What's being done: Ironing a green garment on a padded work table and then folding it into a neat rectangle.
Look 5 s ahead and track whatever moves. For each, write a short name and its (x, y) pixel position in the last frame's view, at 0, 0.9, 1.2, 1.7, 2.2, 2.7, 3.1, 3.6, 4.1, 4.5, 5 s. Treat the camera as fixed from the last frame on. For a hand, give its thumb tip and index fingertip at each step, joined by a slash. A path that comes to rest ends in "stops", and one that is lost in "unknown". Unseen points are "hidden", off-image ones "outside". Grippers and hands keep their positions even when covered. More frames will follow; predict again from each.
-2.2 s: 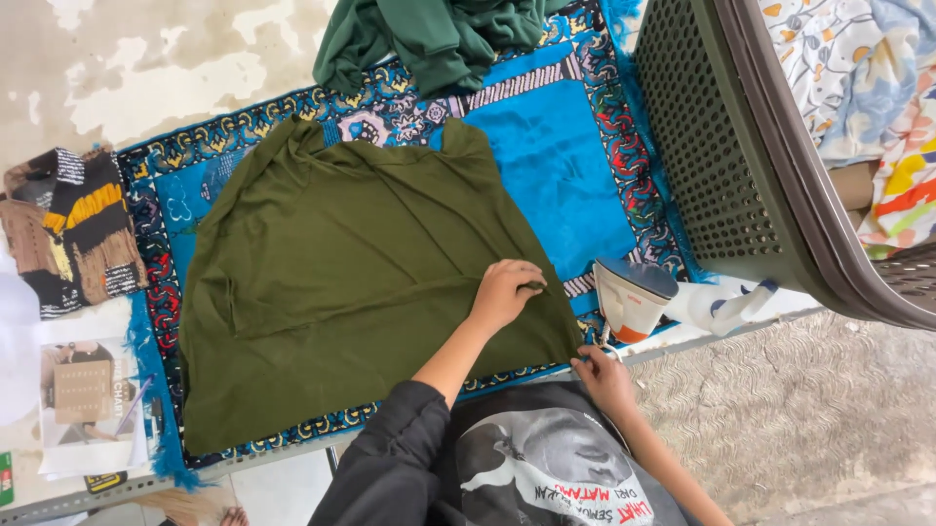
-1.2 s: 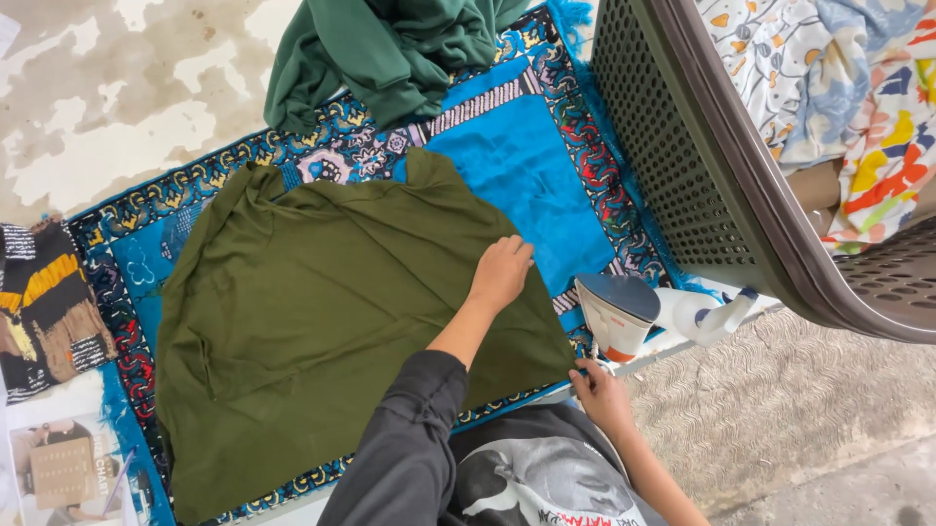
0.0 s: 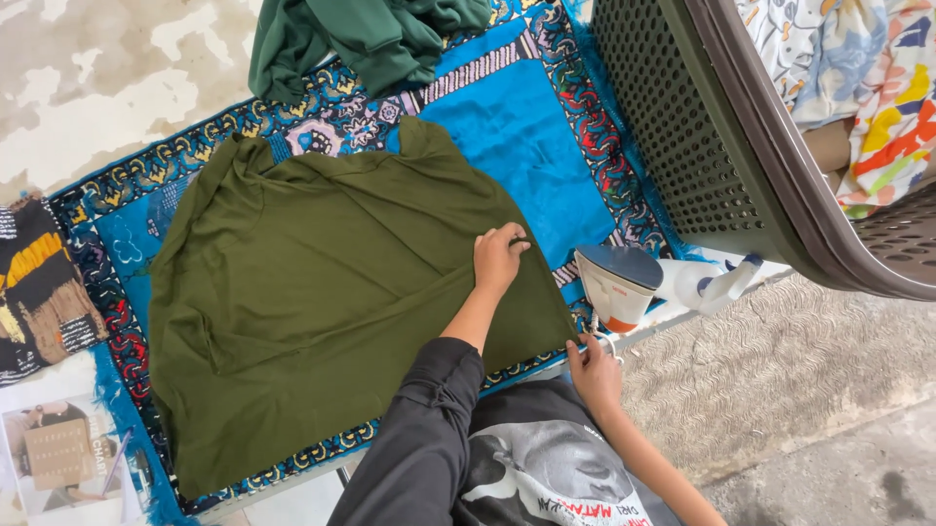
olive green garment: (351, 300) (317, 315) stops
left hand: (527, 246)/(521, 240) (339, 437)/(313, 417) (233, 483)/(209, 474) (285, 458)/(268, 435) (358, 433)/(347, 406) (363, 428)/(347, 407) (417, 412)/(408, 384) (417, 415)/(393, 385) (415, 415)/(391, 387) (360, 435)/(339, 409) (359, 436)/(337, 413)
right hand: (568, 345)/(578, 339) (501, 341)/(501, 299) (500, 338)/(500, 298) (444, 371)/(448, 326) (452, 380)/(445, 342) (493, 370)/(503, 318) (514, 324)/(508, 291) (517, 326)/(511, 292) (465, 341)/(452, 308) (468, 338)/(466, 292) (489, 286)/(485, 266)

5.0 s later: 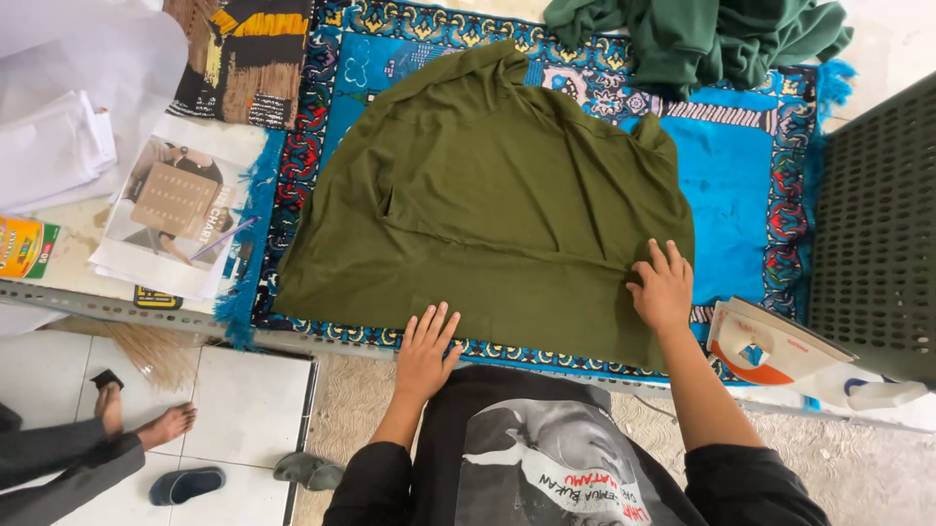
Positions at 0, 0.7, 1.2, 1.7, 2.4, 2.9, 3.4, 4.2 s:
olive green garment: (486, 219) (503, 222) (502, 218) (517, 213) (513, 224) stops
left hand: (462, 345)/(460, 313) (529, 330)/(546, 292) (540, 324)/(550, 289) (540, 323)/(550, 288) (545, 331)/(550, 289) (555, 311)/(548, 306) (557, 301)/(565, 275) (475, 325)/(469, 292)
right hand: (628, 287)/(637, 269) (607, 352)/(615, 351) (678, 235)/(691, 217) (640, 279)/(655, 248) (612, 398)/(619, 345) (664, 341)/(665, 338) (698, 277)/(706, 268) (626, 347)/(647, 314)

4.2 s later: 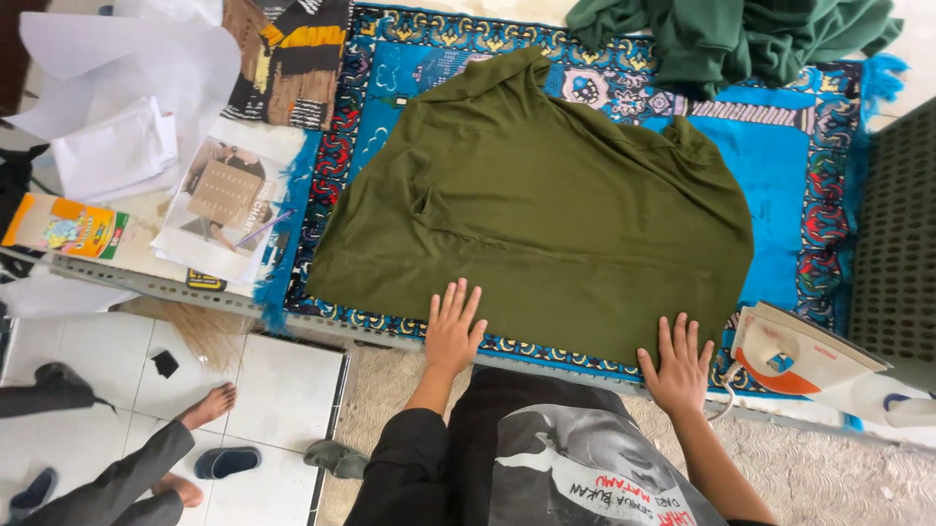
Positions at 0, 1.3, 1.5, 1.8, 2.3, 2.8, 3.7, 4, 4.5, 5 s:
left hand: (486, 321)/(481, 288) (375, 303)/(356, 277) (375, 303)/(356, 277) (373, 304)/(356, 278) (375, 299)/(355, 274) (518, 347)/(517, 313) (514, 348)/(513, 313) (452, 330)/(447, 300) (355, 307)/(337, 285) (459, 336)/(456, 302)
right hand: (639, 350)/(662, 317) (571, 339)/(591, 306) (635, 346)/(670, 326) (634, 348)/(671, 328) (640, 357)/(682, 336) (637, 362)/(675, 328) (621, 366)/(644, 330) (627, 361)/(650, 329) (627, 359)/(654, 328) (611, 367)/(645, 339)

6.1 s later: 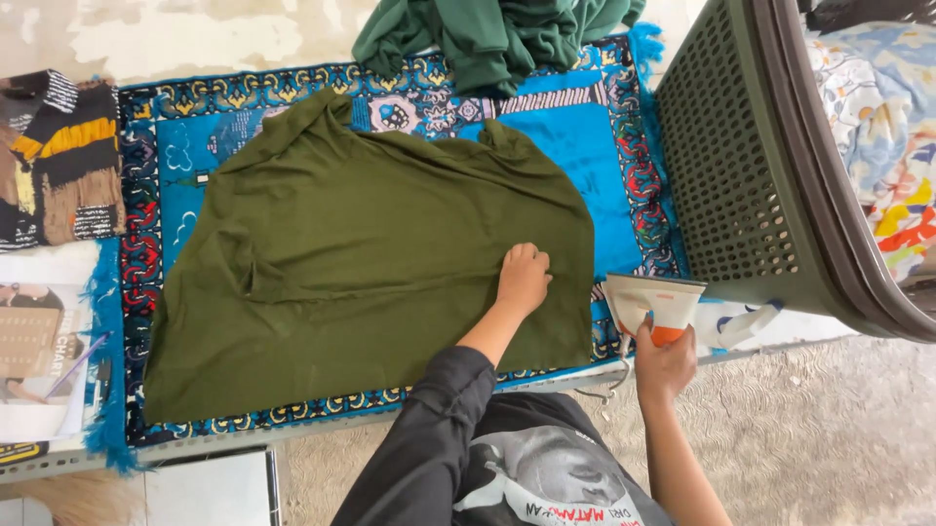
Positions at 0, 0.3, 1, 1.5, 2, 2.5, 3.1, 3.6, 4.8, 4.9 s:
olive green garment: (380, 270) (379, 260) (377, 260) (362, 267) (358, 262) (359, 257) (364, 260) (362, 257) (378, 265) (379, 264)
left hand: (548, 278)/(543, 270) (530, 371)/(536, 367) (519, 379)/(521, 365) (518, 329)/(504, 325) (515, 341)/(502, 326) (500, 360)/(505, 336) (517, 364)/(522, 352) (535, 391)/(544, 380) (524, 305)/(503, 293) (525, 293)/(514, 292)
right hand: (647, 321)/(673, 327) (629, 334)/(676, 334) (567, 318)/(567, 304) (535, 318)/(532, 315) (565, 267)/(566, 271) (552, 318)/(562, 317) (565, 297)/(569, 283) (571, 259)/(568, 251) (538, 397)/(548, 403) (538, 397)/(549, 405)

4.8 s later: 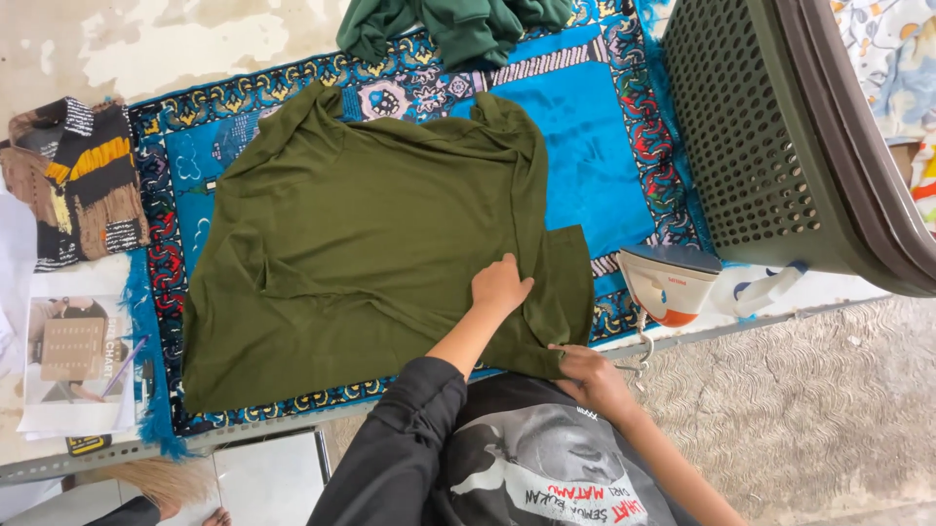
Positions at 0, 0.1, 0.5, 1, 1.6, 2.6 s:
left hand: (534, 283)/(512, 272) (536, 271)/(526, 271) (548, 271)/(519, 259) (600, 240)/(595, 223) (474, 370)/(468, 322) (451, 349)/(438, 317)
right hand: (551, 377)/(562, 382) (549, 377)/(562, 385) (555, 377)/(561, 386) (556, 381)/(567, 392) (560, 364)/(560, 363) (582, 317)/(602, 276)

